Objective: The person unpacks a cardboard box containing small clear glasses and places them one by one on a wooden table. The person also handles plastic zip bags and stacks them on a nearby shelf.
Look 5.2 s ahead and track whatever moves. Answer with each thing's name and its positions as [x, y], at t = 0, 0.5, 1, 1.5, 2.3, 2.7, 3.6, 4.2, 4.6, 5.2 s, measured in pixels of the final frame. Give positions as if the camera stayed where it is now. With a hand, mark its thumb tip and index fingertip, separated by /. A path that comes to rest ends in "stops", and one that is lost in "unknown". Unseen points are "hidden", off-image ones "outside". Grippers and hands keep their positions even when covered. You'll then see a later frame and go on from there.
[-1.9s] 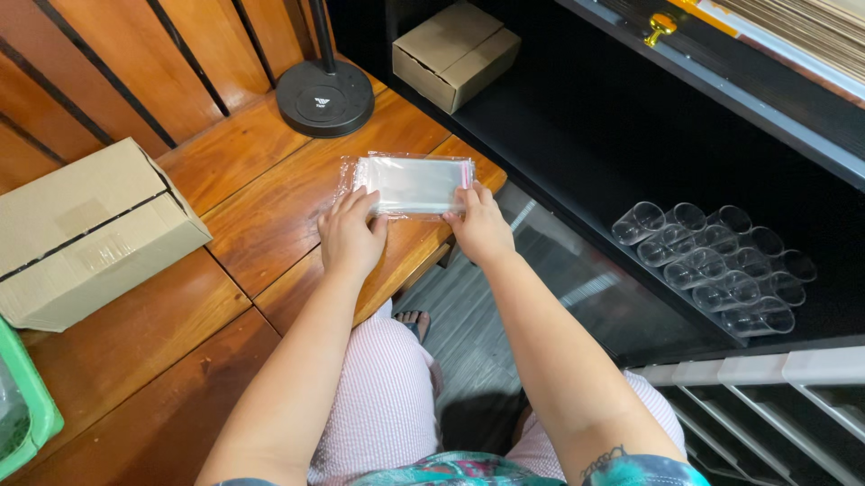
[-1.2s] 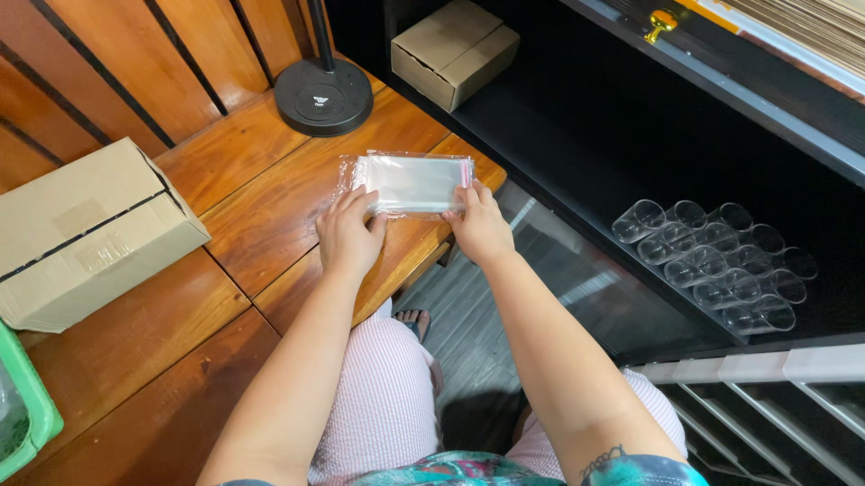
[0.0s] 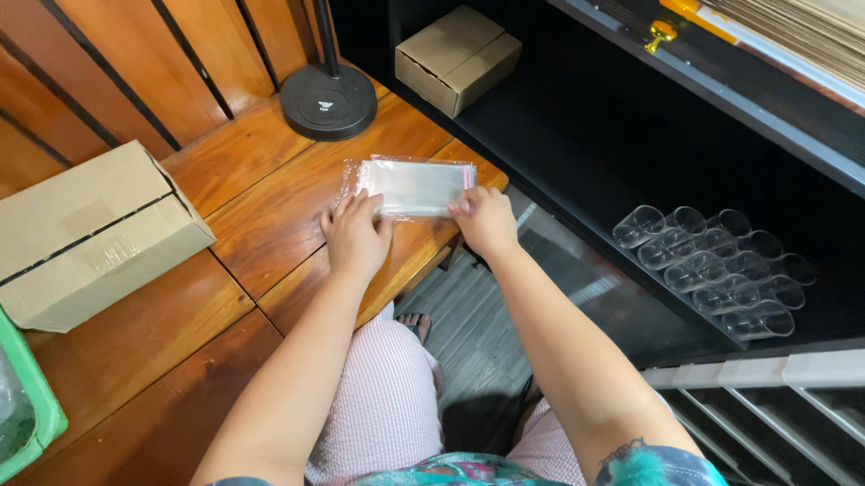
clear plastic bag pack with pink strip: [420, 188] [415, 193] [414, 192] [481, 108] outside outside outside outside stops
clear plastic bag pack: hidden hidden hidden [447, 192] [447, 192] [447, 192] [447, 192] [447, 192] [447, 192] [416, 193]
left hand: [389, 220]/[381, 199] [374, 203]/[362, 184] [372, 212]/[361, 191] [428, 179]/[401, 111] outside outside outside outside [504, 154]/[498, 114] [364, 223]/[359, 207]
right hand: [449, 207]/[465, 202] [459, 208]/[470, 188] [462, 213]/[470, 174] [562, 141]/[562, 108] outside outside outside outside [834, 69]/outside [515, 204]/[522, 180]

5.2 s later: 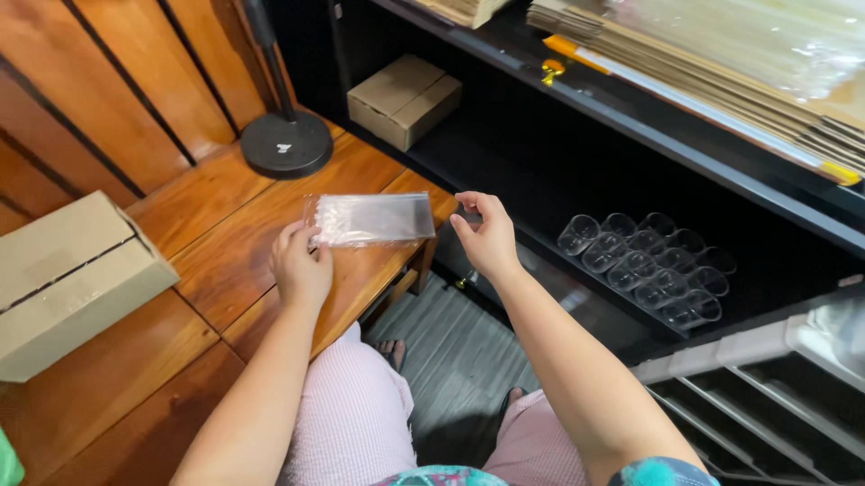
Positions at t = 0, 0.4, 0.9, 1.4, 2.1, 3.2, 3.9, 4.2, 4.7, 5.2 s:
clear plastic bag pack: [374, 219] [374, 221] [374, 221] [375, 221] [374, 221] [377, 226] [429, 83] outside outside outside
left hand: [324, 248]/[319, 234] [333, 250]/[327, 237] [346, 251]/[336, 232] [347, 255]/[332, 232] [339, 253]/[328, 234] [339, 249]/[336, 239] [352, 122]/[350, 110] outside outside outside
right hand: [454, 218]/[458, 197] [426, 241]/[427, 216] [426, 247]/[421, 226] [424, 257]/[421, 232] [424, 252]/[421, 233] [428, 242]/[426, 234] [522, 129]/[525, 112] [743, 3]/outside outside outside

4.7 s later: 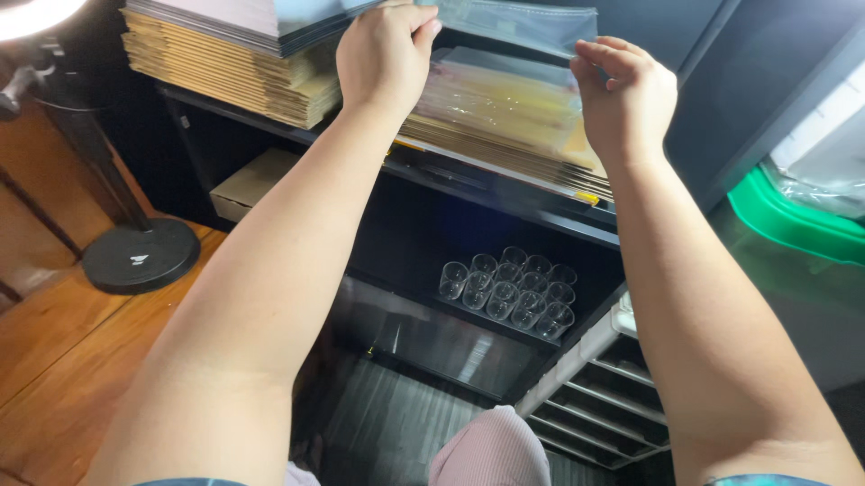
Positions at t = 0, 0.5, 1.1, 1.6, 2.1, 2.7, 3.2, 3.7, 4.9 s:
clear plastic bag pack: [511, 24] [515, 47] [516, 67] stops
clear plastic bag pack with pink strip: [235, 311] [235, 311] [235, 311] [235, 311] [235, 311] [207, 326] [183, 328] [176, 325] [167, 336]
left hand: [430, 25]/[434, 15] [441, 44]/[448, 35] [443, 61]/[452, 61] [420, 104]/[421, 77] [246, 309]/[241, 291] [201, 364]/[189, 349] [209, 362]/[187, 345] [209, 364]/[191, 335] [170, 360]/[174, 345]
right hand: [578, 61]/[578, 46] [575, 71]/[577, 61] [572, 88]/[573, 83] [546, 102]/[553, 85] [402, 241]/[395, 238] [313, 318]/[310, 309] [273, 349]/[286, 317] [277, 346]/[286, 317] [286, 342]/[289, 329]

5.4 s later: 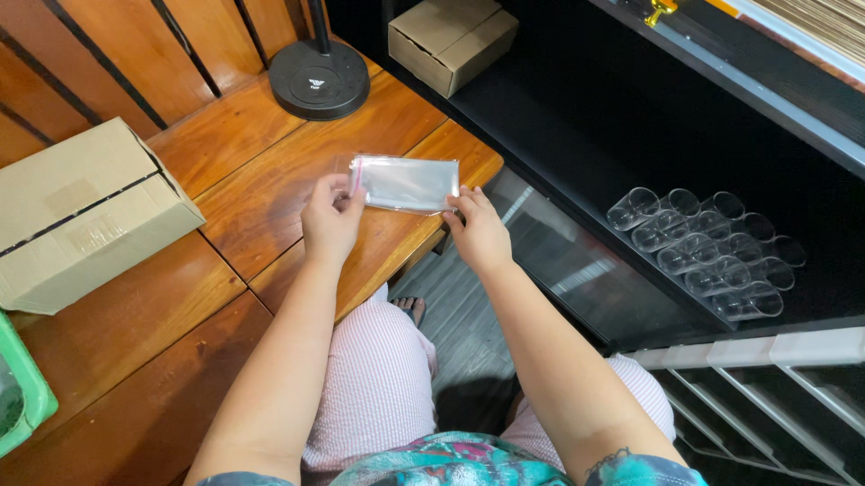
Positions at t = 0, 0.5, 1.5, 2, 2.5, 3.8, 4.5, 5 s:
clear plastic bag pack with pink strip: [406, 184] [415, 191] outside outside outside outside stops
stack of flattened cardboard with bags on top: [811, 24] [811, 24] [811, 24] [811, 24] [811, 24] [851, 11] [856, 13] outside
left hand: [361, 193]/[348, 179] [366, 222]/[371, 189] outside outside outside [783, 32]/[795, 27] [859, 60]/[794, 23] outside/[810, 16]
right hand: [444, 215]/[448, 203] [447, 232]/[455, 208] [784, 21]/[802, 1] outside outside outside outside outside

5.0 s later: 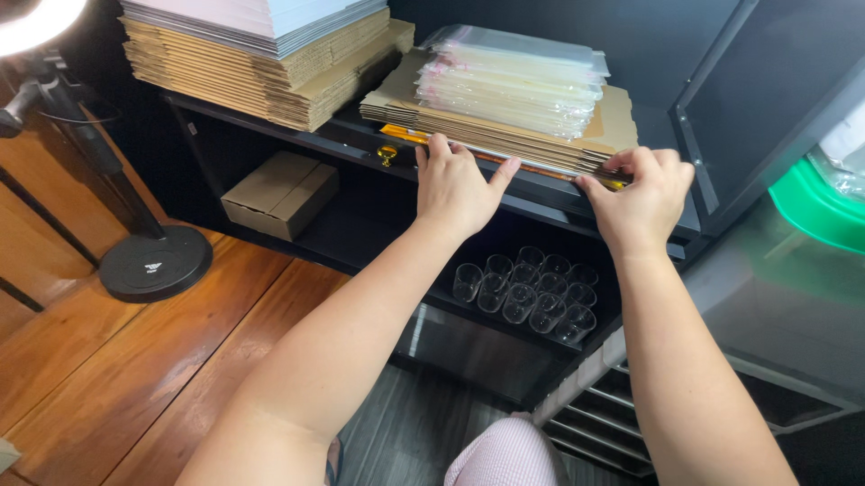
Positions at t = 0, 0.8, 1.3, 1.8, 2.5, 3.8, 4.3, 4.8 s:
stack of flattened cardboard with bags on top: [500, 127] [488, 114] [486, 105] [486, 102] [510, 122] stops
left hand: [517, 161]/[458, 148] [515, 135]/[462, 136] [507, 121]/[457, 129] [506, 117]/[450, 127] [387, 273]/[376, 248] outside/[273, 477] outside outside
right hand: [584, 180]/[611, 167] [563, 167]/[595, 138] [559, 156]/[584, 131] [552, 147]/[578, 127] [555, 135]/[587, 116] [443, 448]/[454, 450] [394, 477]/[409, 466] [345, 481]/[366, 463]

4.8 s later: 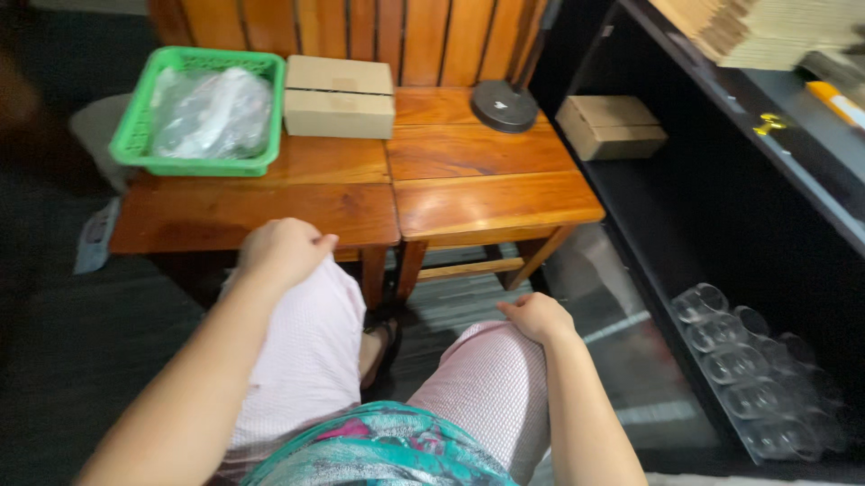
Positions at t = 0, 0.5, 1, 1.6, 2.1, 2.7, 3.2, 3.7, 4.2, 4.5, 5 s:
cardboard box of small glasses: [339, 96] [339, 96] [339, 96] [339, 96] [345, 102] [360, 137] [361, 171] [361, 188] [359, 182] [361, 193] [362, 191]
left hand: [329, 239]/[320, 250] [259, 296]/[256, 283] [261, 261]/[267, 259] [313, 118]/[308, 90] [323, 128]/[310, 95] [333, 171]/[321, 135] [333, 209]/[321, 174] [331, 228]/[318, 191] [358, 146]/[334, 130] [356, 99]/[337, 96] [363, 104]/[346, 109]
right hand: [497, 304]/[510, 315] [474, 294]/[488, 303] [452, 265]/[457, 272] [387, 138]/[390, 103] [375, 131]/[380, 97] [395, 171]/[396, 135] [398, 210]/[403, 171] [397, 228]/[402, 184] stops

